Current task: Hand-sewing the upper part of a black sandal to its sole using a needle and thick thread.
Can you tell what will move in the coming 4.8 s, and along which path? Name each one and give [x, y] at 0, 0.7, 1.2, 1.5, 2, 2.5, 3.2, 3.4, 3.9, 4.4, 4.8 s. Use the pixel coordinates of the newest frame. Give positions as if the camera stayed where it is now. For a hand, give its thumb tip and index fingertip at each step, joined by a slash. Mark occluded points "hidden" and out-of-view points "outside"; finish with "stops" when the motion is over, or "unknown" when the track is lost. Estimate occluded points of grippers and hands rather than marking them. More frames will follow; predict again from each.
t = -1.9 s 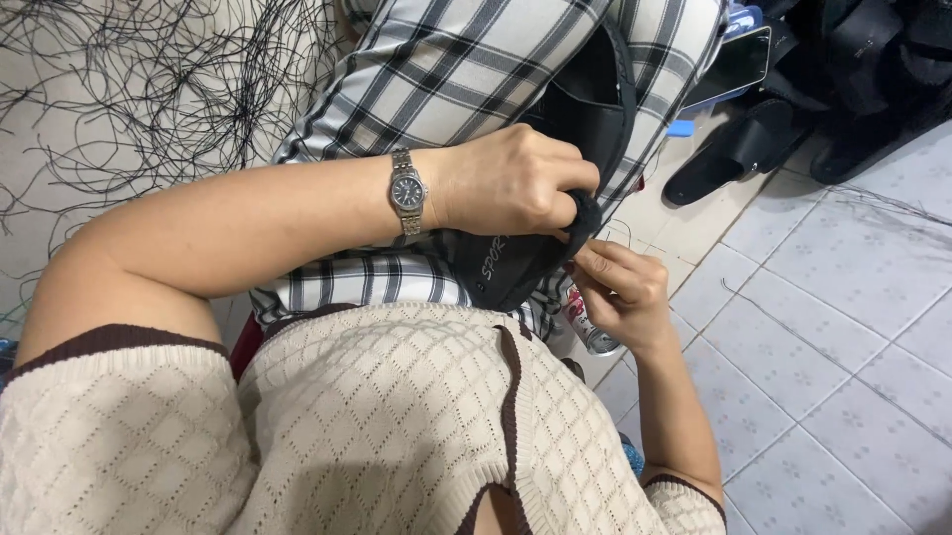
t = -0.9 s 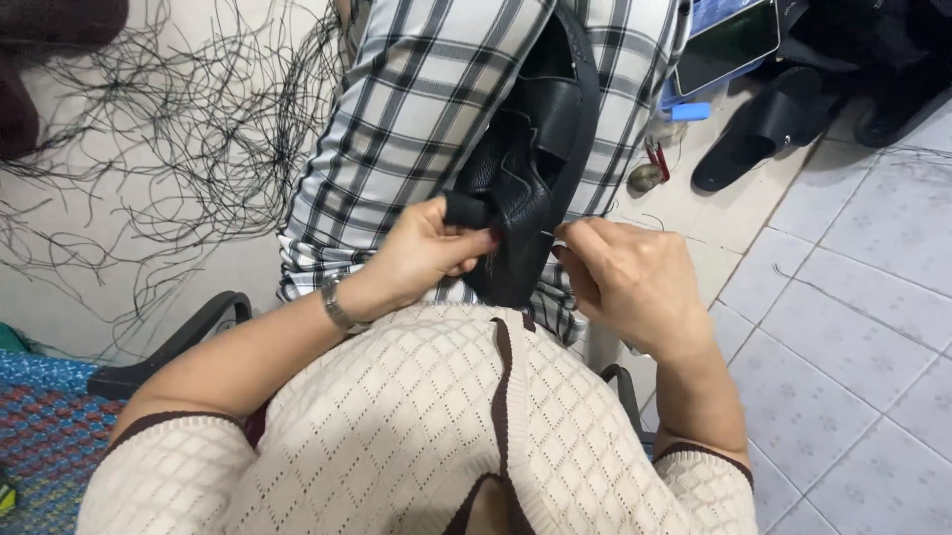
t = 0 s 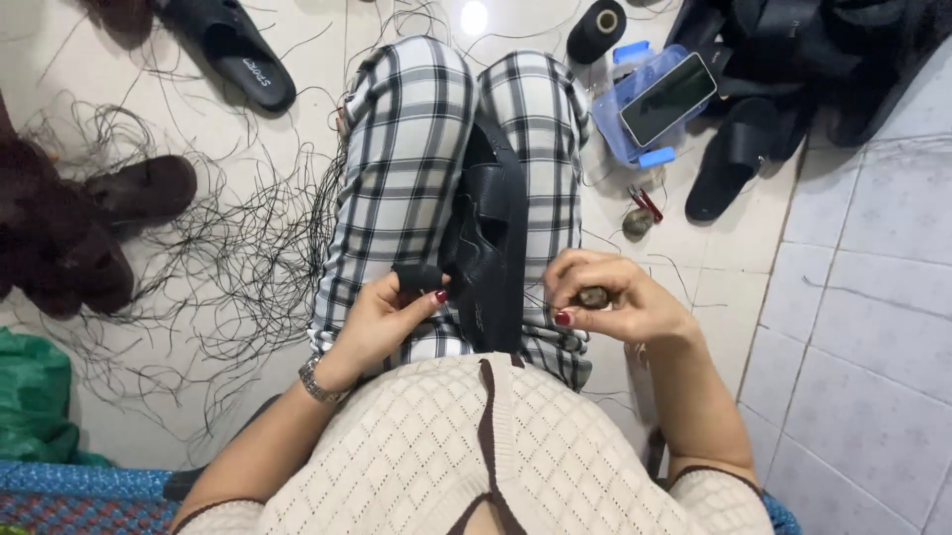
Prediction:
black sandal: [489, 238] [489, 238] [489, 238] [489, 238] [489, 238] [489, 238] [488, 223] [492, 223] [493, 221] [501, 211] [488, 196]
wooden-handled sewing awl: [592, 297] [597, 293] [872, 301] [572, 298] [585, 255] [560, 256] [557, 281] [558, 279] [556, 280] hidden hidden
thick black sewing thread: [538, 294] [546, 267] [650, 279] [531, 289] [539, 271] [518, 278] [465, 213] [469, 204] hidden hidden hidden
left hand: [444, 295]/[443, 272] [416, 303]/[411, 281] [348, 280]/[330, 298] [426, 326]/[410, 314] [441, 367]/[470, 341] [433, 353]/[402, 376] [449, 257]/[434, 214] [480, 254]/[466, 264] [471, 257]/[461, 277] [498, 250]/[482, 273] [531, 229]/[514, 260]
right hand: [556, 321]/[554, 322] [578, 255]/[573, 280] [855, 274]/[849, 287] [531, 301]/[531, 282] [546, 252]/[551, 264] [527, 248]/[533, 260] [552, 297]/[517, 267] [552, 296]/[518, 275] [562, 295]/[520, 273] [565, 291]/[541, 281] [566, 284]/[561, 293]

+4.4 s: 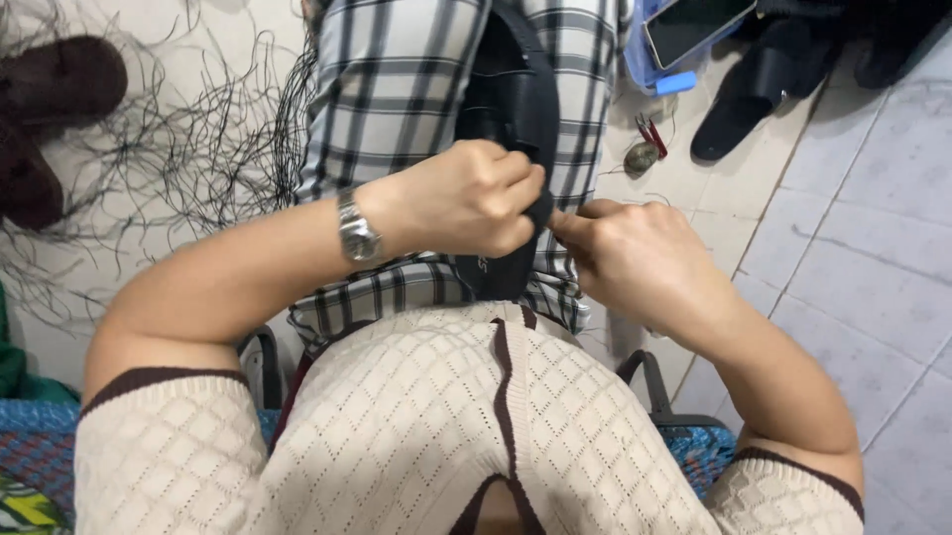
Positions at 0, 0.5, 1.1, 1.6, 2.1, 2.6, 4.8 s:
black sandal: [513, 141] [501, 120] [493, 119] [499, 141] [487, 158] stops
thick black sewing thread: hidden hidden hidden hidden [434, 260] [638, 202] hidden
left hand: [512, 191]/[491, 218] [555, 167]/[529, 203] [564, 166]/[521, 193] [548, 181]/[513, 205] [418, 285]/[419, 268] [474, 234]/[464, 224] [308, 223]/[286, 232]
right hand: [582, 242]/[554, 228] [581, 232]/[573, 241] [562, 241]/[556, 233] [536, 234]/[540, 231] [542, 251]/[537, 236] [537, 229]/[534, 226] [875, 223]/[885, 232]

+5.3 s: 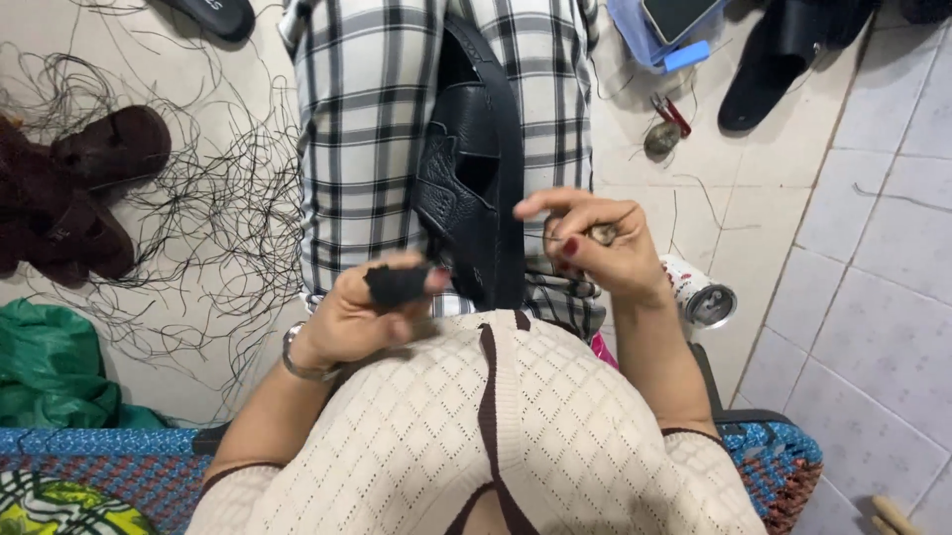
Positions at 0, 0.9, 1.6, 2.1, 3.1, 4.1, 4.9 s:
black sandal: [473, 169] [473, 169] [479, 162] [490, 153] [497, 161] [482, 153] [476, 150]
wooden-handled sewing awl: [601, 233] hidden [568, 227] hidden hidden hidden hidden
thick black sewing thread: [544, 238] [551, 211] [445, 153] hidden hidden hidden hidden
left hand: [438, 319]/[435, 305] [314, 222]/[267, 189] [445, 215]/[432, 198] [513, 169]/[478, 192] [496, 174]/[487, 179] [512, 197]/[481, 185] [516, 195]/[477, 192]
right hand: [554, 242]/[550, 250] [594, 228]/[580, 182] [559, 245]/[515, 214] [570, 241]/[540, 218] [560, 219]/[543, 215] [563, 224]/[535, 216] [525, 225]/[513, 212]

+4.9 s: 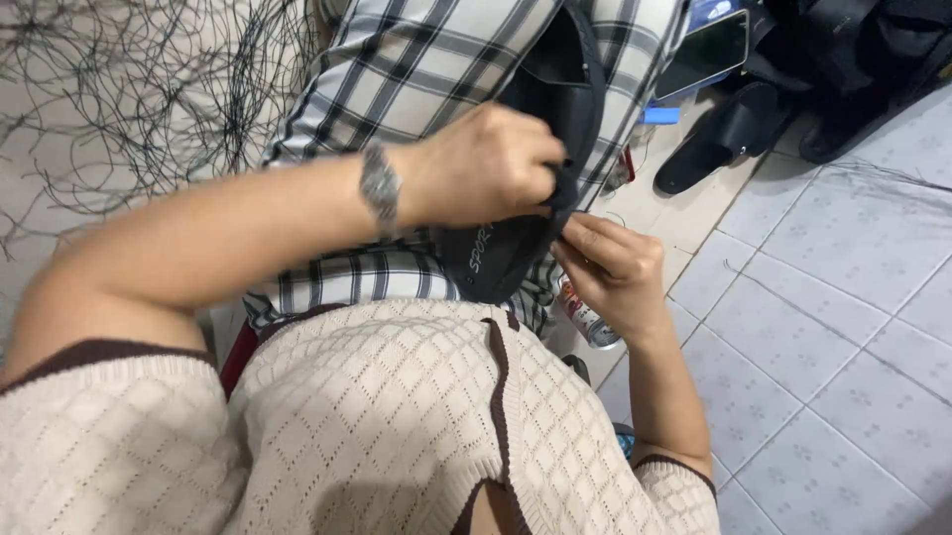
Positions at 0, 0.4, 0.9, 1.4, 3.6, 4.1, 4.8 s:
black sandal: [533, 149] [519, 165] [523, 153] [509, 167] stops
wooden-handled sewing awl: hidden [552, 233] [595, 265] [641, 299] hidden [599, 255] hidden
thick black sewing thread: hidden hidden hidden [575, 269] hidden [556, 240] [563, 242]
left hand: [558, 208]/[519, 191] [454, 293]/[461, 287] [490, 242]/[490, 225] [443, 228]/[446, 200] [426, 266]/[388, 260] [450, 264]/[416, 261] [308, 171]/[271, 189]
right hand: [553, 239]/[549, 224] [562, 250]/[556, 232] [581, 265]/[563, 235] [599, 319]/[593, 318] [562, 259]/[576, 230] [562, 220]/[563, 230] [591, 251]/[595, 214]

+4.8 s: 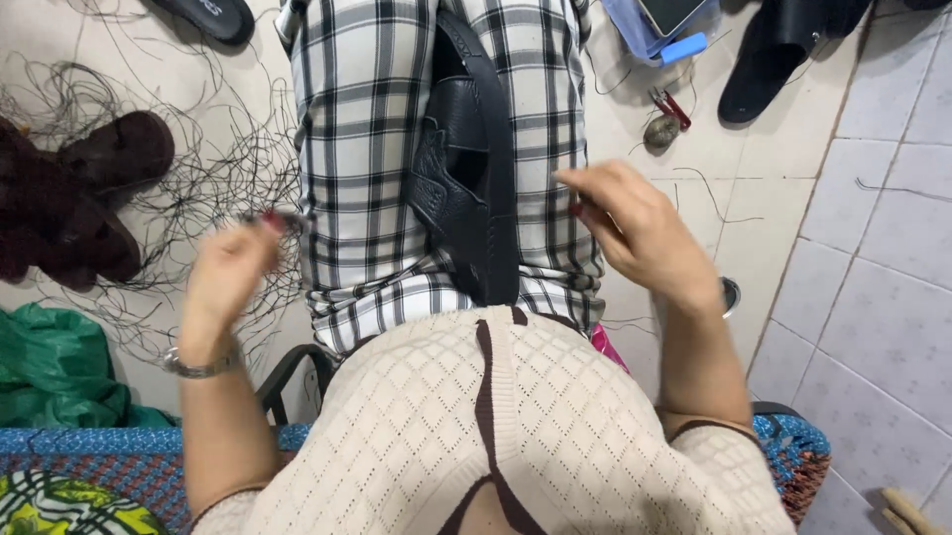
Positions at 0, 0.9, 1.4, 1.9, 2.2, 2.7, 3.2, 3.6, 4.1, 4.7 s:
black sandal: [467, 163] [476, 155] [481, 150] [477, 149] [471, 147] [463, 163] [478, 162] [471, 167] stops
wooden-handled sewing awl: hidden [559, 214] hidden hidden hidden [511, 218] [550, 227] [588, 235] [556, 244] [906, 215]
thick black sewing thread: [538, 214] hidden hidden hidden hidden hidden hidden [534, 220] [639, 208] [739, 197]
left hand: [304, 230]/[285, 253] [454, 214]/[430, 240] [496, 173]/[476, 205] [494, 168]/[476, 199] [498, 171]/[475, 200] [422, 302]/[428, 283] [479, 239]/[474, 225] [400, 241]/[394, 215] [412, 253]/[409, 230] [255, 244]/[236, 227]
right hand: [569, 213]/[551, 176] [581, 248]/[517, 196] [569, 218]/[553, 214] [554, 220]/[549, 221] [534, 218]/[538, 224] [536, 235]/[541, 236] [574, 224]/[541, 209] [532, 252]/[548, 195] [565, 238]/[548, 217] outside

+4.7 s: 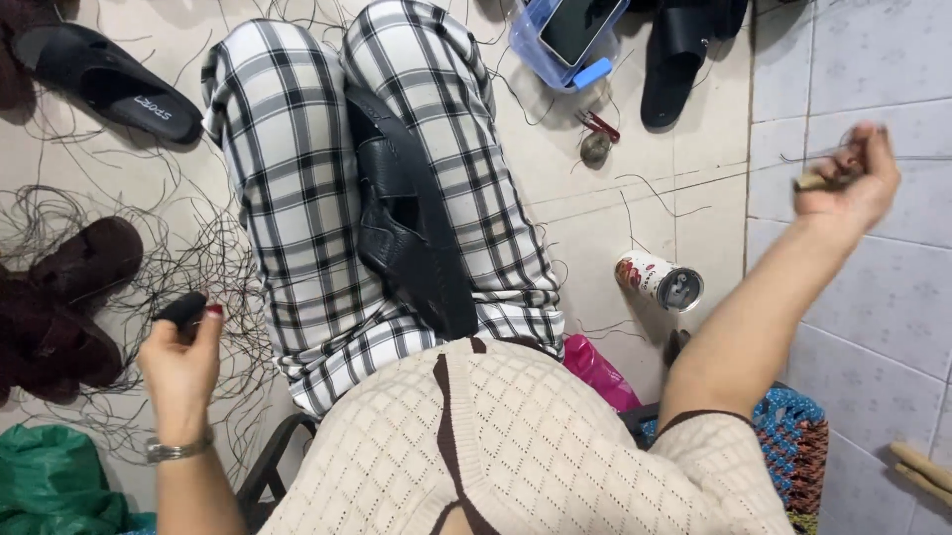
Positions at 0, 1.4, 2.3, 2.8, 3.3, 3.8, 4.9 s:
black sandal: [409, 211] [409, 211] [411, 199] [420, 197] [442, 191] [494, 226] [497, 225]
wooden-handled sewing awl: [815, 178] [507, 211] [498, 228] [492, 239] hidden hidden hidden
thick black sewing thread: [654, 190] [373, 316] [373, 194] hidden hidden hidden hidden
left hand: [224, 318]/[204, 306] [333, 342]/[330, 363] [377, 259]/[355, 236] [406, 245]/[390, 228] [431, 229]/[428, 237] [470, 180]/[476, 198] [481, 194]/[467, 189]
right hand: [860, 145]/[886, 134] [467, 223]/[473, 223] [501, 248]/[446, 227] [517, 260]/[452, 231] [498, 237]/[472, 235] [508, 228]/[483, 232] [511, 235]/[478, 233]

